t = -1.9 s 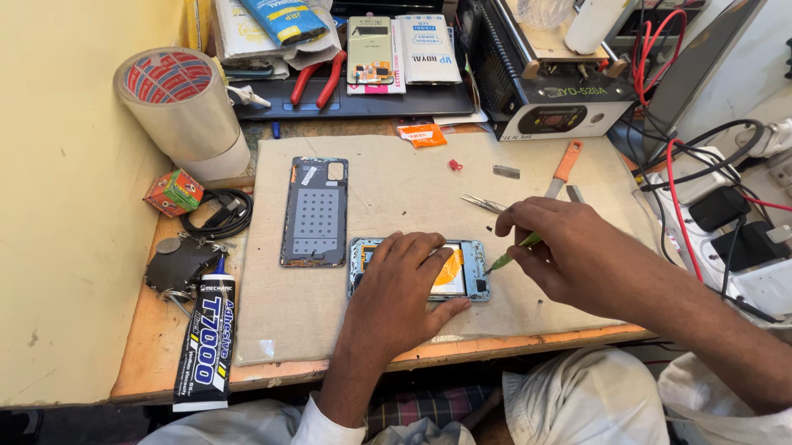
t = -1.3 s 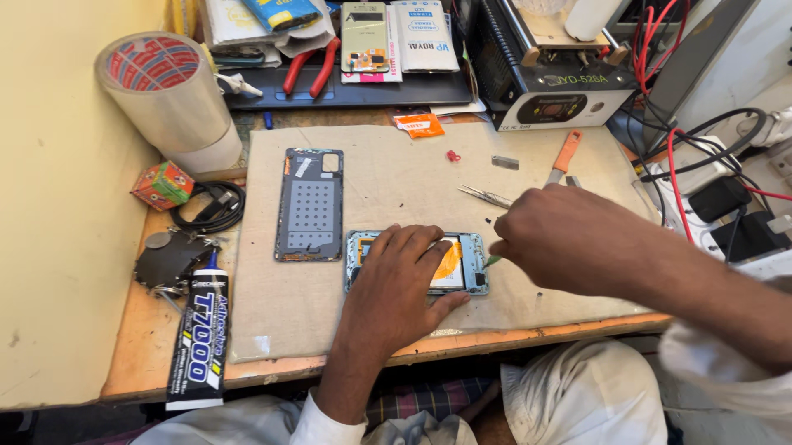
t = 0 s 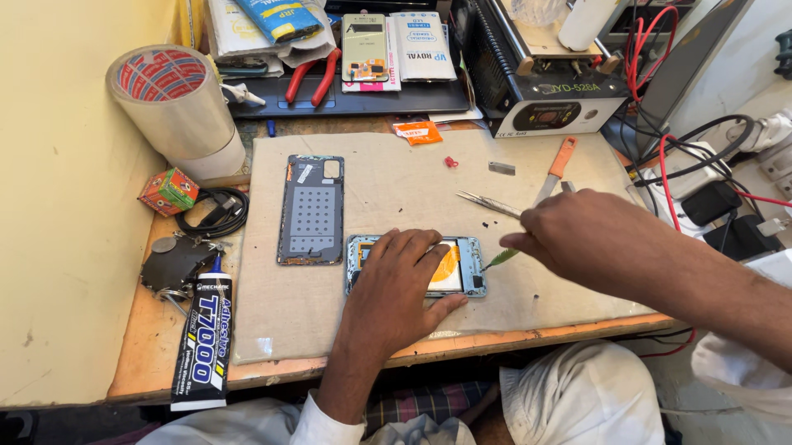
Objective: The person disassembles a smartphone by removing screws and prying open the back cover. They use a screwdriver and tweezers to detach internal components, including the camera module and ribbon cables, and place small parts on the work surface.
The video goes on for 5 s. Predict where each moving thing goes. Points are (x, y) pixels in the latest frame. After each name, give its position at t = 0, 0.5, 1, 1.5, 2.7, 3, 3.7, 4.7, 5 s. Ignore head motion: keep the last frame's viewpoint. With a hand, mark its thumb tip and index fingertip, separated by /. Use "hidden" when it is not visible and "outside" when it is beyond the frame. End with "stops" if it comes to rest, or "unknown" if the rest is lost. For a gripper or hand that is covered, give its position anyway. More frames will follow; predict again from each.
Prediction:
green precision screwdriver: (507, 255) (510, 251) (515, 250) (503, 257) (534, 214) (554, 230) (524, 271) (519, 257) (517, 257)
left hand: (462, 303)/(443, 247) (463, 304)/(441, 248) (464, 305)/(441, 250) (462, 306)/(438, 255) (441, 220)/(434, 219) (439, 245)/(436, 230) (447, 295)/(437, 267) stops
right hand: (527, 253)/(568, 250) (512, 268)/(515, 247) (499, 266)/(522, 248) (507, 247)/(493, 239) (538, 222)/(543, 205) (556, 239)/(561, 224) (528, 275)/(526, 271) (525, 263)/(522, 259) (523, 261)/(521, 257)

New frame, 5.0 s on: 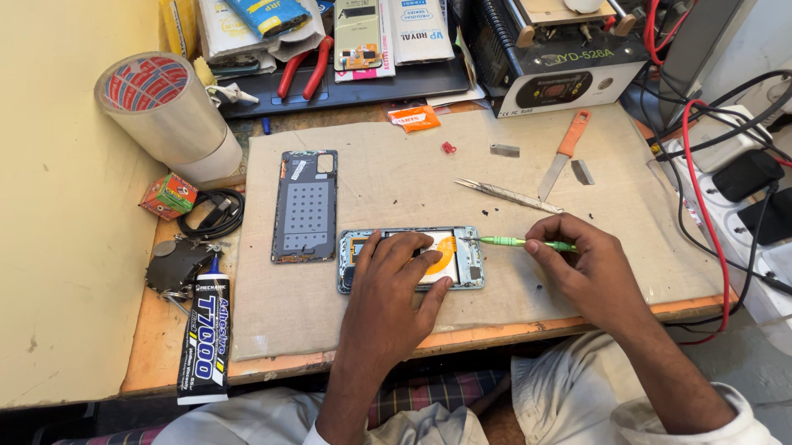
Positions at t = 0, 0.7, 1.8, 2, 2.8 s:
green precision screwdriver: (525, 244) (550, 261) (489, 269) (477, 270) (491, 263)
left hand: (445, 286)/(436, 258) (459, 293)/(446, 249) (464, 295)/(455, 248) stops
right hand: (531, 248)/(530, 243) (550, 263)/(548, 256) (474, 287)/(461, 265) (471, 262)/(503, 260) (474, 282)/(488, 254)

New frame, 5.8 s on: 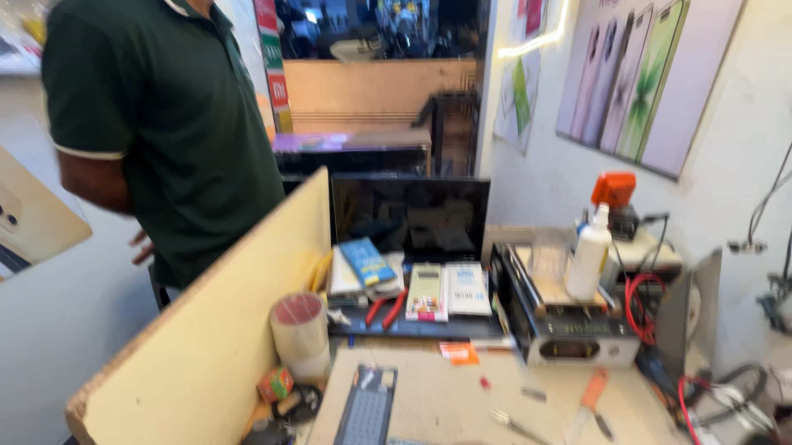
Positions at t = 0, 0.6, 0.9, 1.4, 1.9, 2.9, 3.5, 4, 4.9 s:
left hand: outside (448, 427)/(444, 422) outside outside outside outside stops

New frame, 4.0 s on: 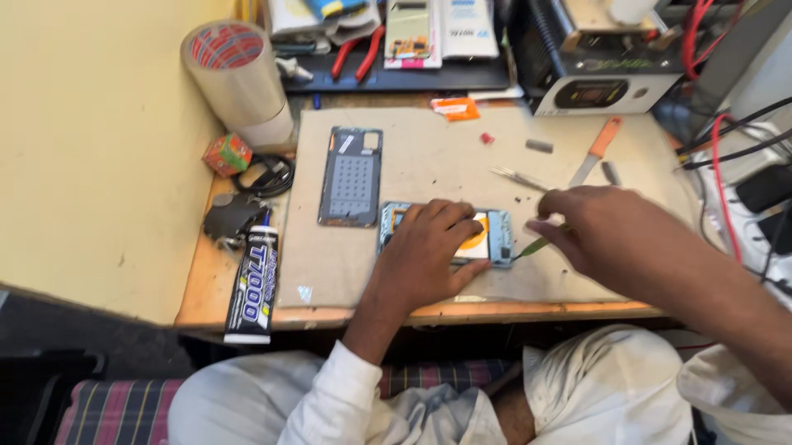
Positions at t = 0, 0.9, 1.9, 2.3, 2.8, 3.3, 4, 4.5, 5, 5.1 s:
green precision screwdriver: (538, 245) (563, 232) (606, 213) stops
metal tweezers: (528, 180) (528, 180) (528, 180) (576, 212) (546, 278) (538, 285) stops
left hand: (482, 268)/(476, 230) (486, 267)/(477, 228) (478, 274)/(474, 215) (479, 271)/(468, 217) (481, 271)/(468, 217) stops
right hand: (539, 239)/(537, 223) (573, 239)/(563, 220) (551, 209)/(556, 186) (567, 233)/(569, 215) (562, 296)/(551, 271) (549, 302)/(545, 281) (550, 307)/(545, 283) (549, 301)/(546, 279) stops

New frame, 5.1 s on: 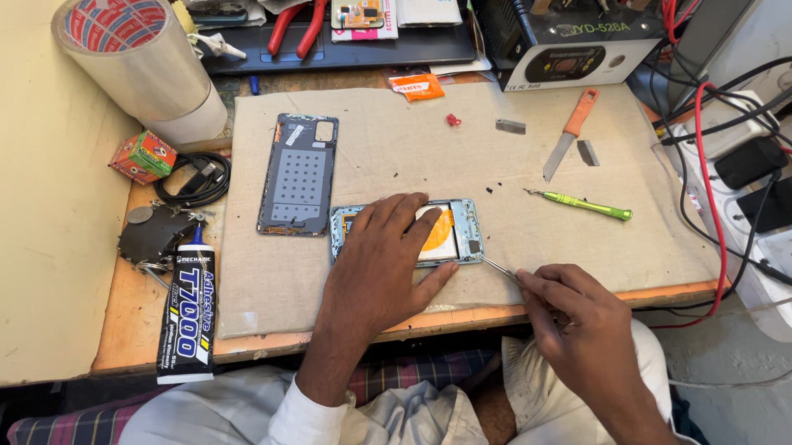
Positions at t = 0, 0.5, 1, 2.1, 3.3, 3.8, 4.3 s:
metal tweezers: (515, 276) (513, 265) (508, 229) (499, 240) (486, 187) (499, 184) (516, 214)
right hand: (528, 295)/(522, 273) (529, 285)/(519, 262) (521, 244)/(514, 226) (529, 255)/(509, 238) (508, 200)/(484, 183) (528, 205)/(460, 183) (523, 230)/(508, 206)

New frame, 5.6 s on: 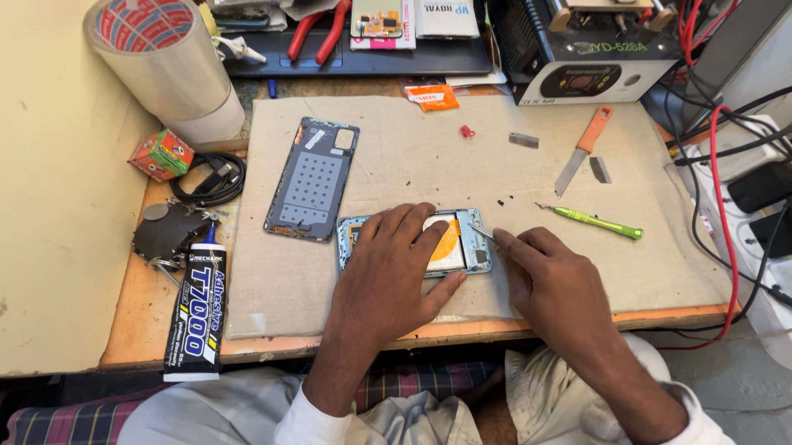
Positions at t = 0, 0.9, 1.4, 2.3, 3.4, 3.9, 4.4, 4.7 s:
metal tweezers: (494, 239) hidden hidden hidden (520, 170) (564, 193) stops
opened light blue smartphone: (413, 244) (416, 247) (416, 246) (416, 243) (411, 255) (401, 267) stops
right hand: (509, 263)/(495, 235) (523, 205)/(494, 166) (513, 208)/(507, 193) (506, 228)/(492, 218) (517, 189)/(505, 160) (434, 173)/(445, 111) (467, 113)/(464, 75) (484, 209)/(483, 157)

